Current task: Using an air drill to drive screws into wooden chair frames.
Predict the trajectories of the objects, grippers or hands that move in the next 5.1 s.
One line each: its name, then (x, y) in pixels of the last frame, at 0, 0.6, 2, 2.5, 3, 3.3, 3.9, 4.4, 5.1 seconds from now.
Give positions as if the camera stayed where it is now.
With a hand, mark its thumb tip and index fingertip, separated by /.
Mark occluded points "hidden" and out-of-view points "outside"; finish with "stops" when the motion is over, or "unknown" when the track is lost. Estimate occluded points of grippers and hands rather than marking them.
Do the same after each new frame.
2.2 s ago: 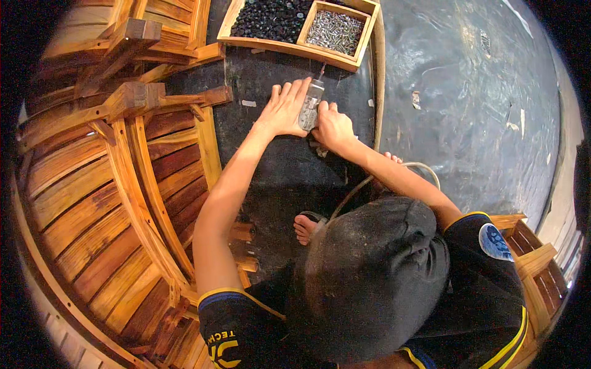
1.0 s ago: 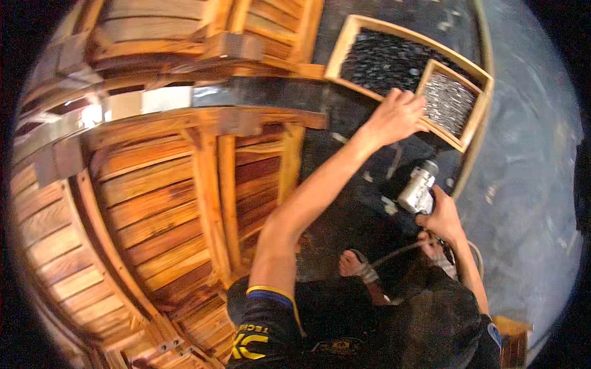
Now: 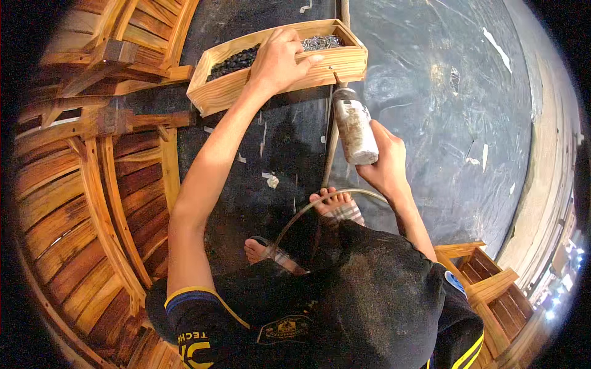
silver air drill: (355, 129) (348, 125) (346, 121) (336, 132) (344, 138) (343, 142) (349, 145) (349, 147) (373, 164)
wooden tray of screws and black caps: (277, 65) (277, 65) (278, 65) (273, 75) (273, 73) (274, 83) (273, 88) (274, 88) (277, 97)
left hand: (317, 59)/(296, 55) (318, 56)/(299, 53) (317, 62)/(298, 57) (321, 90)/(308, 83) (317, 88)/(304, 77) (316, 87)/(299, 76) (312, 96)/(295, 85) (311, 99)/(300, 88) (322, 91)/(311, 88)
right hand: (357, 151)/(368, 139) (355, 147)/(362, 129) (349, 138)/(357, 128) (349, 149)/(352, 133) (350, 152)/(356, 132) (348, 159)/(354, 137) (351, 162)/(361, 144) (351, 164)/(361, 148) (378, 182)/(382, 167)

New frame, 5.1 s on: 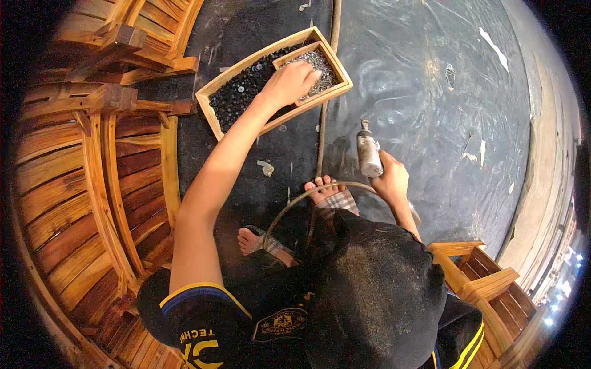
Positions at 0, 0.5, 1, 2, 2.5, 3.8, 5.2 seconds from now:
silver air drill: (368, 154) (372, 145) (371, 138) (367, 144) (366, 144) (361, 143) (362, 139)
left hand: (318, 82)/(307, 80) (316, 83)/(309, 77) (323, 85)/(326, 95) (325, 91)/(331, 94) (335, 100)/(340, 97) (320, 98)/(313, 93) (317, 99)/(312, 94)
right hand: (373, 172)/(378, 157) (365, 169)/(367, 160) (357, 164)/(356, 140) (346, 162)/(348, 145) (351, 160)/(353, 143) (346, 159)/(348, 141) (347, 155)/(348, 138)

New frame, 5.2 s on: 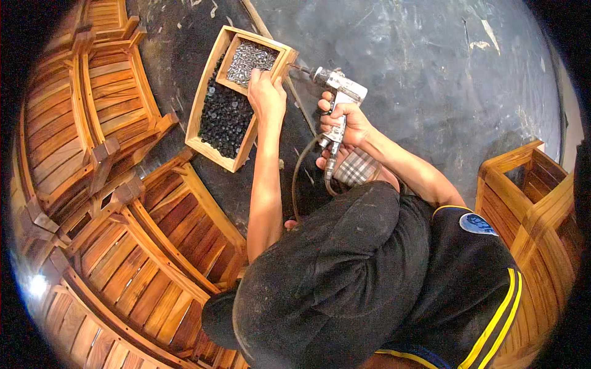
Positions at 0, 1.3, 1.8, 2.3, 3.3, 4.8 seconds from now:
left hand: (278, 79)/(271, 78) (279, 79)/(271, 78) (279, 78)/(271, 77) (277, 78)/(269, 76) (293, 61)/(292, 64) (283, 66)/(284, 63)

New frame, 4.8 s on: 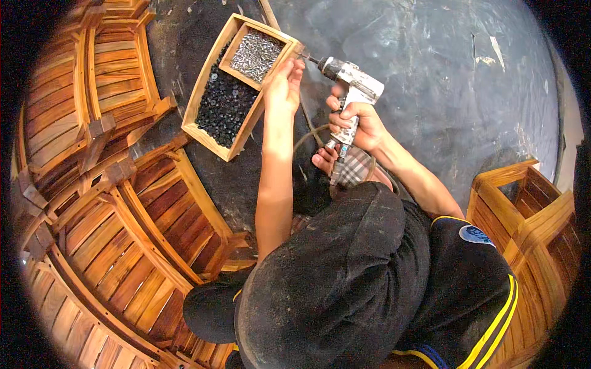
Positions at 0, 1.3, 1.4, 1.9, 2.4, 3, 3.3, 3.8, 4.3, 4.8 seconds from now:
left hand: (288, 60)/(291, 57) (301, 63)/(304, 58) (301, 63)/(304, 57) (301, 63)/(305, 55) (298, 66)/(303, 64) (286, 70)/(278, 57) stops

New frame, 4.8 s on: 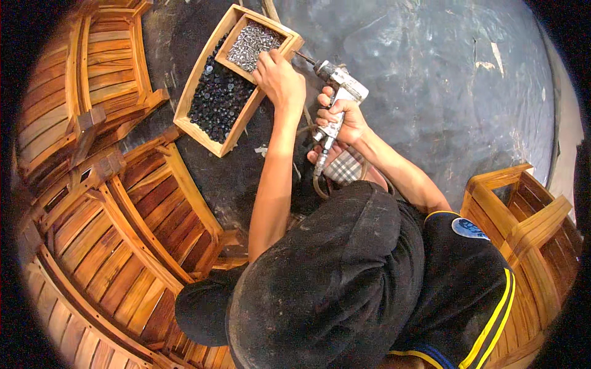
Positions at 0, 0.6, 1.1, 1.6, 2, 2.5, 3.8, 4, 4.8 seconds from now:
silver air drill: (344, 86) (343, 85) (342, 84) (342, 84) (342, 84) (376, 73) (380, 77) stops
wooden tray of screws and black caps: (235, 78) (234, 79) (234, 78) (234, 79) (234, 78) (235, 77) (246, 75) (244, 76) (253, 84)
left hand: (285, 65)/(276, 55) (287, 66)/(276, 56) (286, 64)/(276, 54) (286, 64)/(276, 54) (286, 62)/(277, 53) (296, 54)/(283, 49) (220, 142)/(210, 135) (211, 136)/(210, 140) (214, 142)/(212, 146)
right hand: (335, 111)/(329, 93) (334, 112)/(329, 92) (333, 109)/(328, 90) (333, 109)/(328, 91) (333, 109)/(327, 89) (370, 94)/(366, 77) (379, 92)/(362, 78) (378, 93)/(362, 80) (388, 99)/(368, 86)

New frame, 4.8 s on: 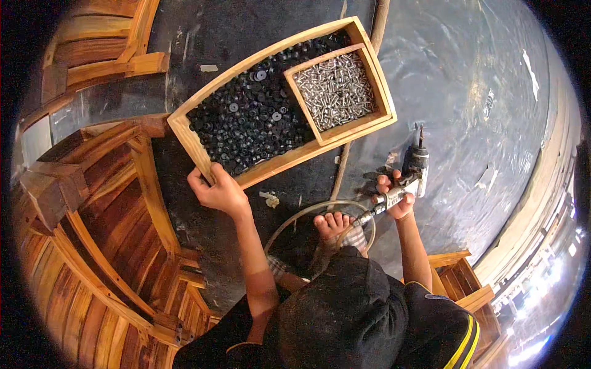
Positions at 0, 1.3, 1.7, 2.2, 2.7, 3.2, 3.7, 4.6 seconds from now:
wooden tray of screws and black caps: (282, 104) (280, 96) (288, 85) (319, 45) (317, 53) stops
left hand: (211, 162)/(204, 164) (199, 152)/(182, 152) (196, 116)/(189, 104) (215, 29)/(208, 20) (391, 79)/(389, 55) (383, 85)/(379, 67) (381, 87)/(372, 70) (366, 41)/(370, 52)
right hand: (410, 199)/(397, 174) (406, 194)/(393, 170) (406, 190)/(395, 166) (405, 187)/(393, 163) (408, 183)/(396, 160) (405, 184)/(393, 163) stops

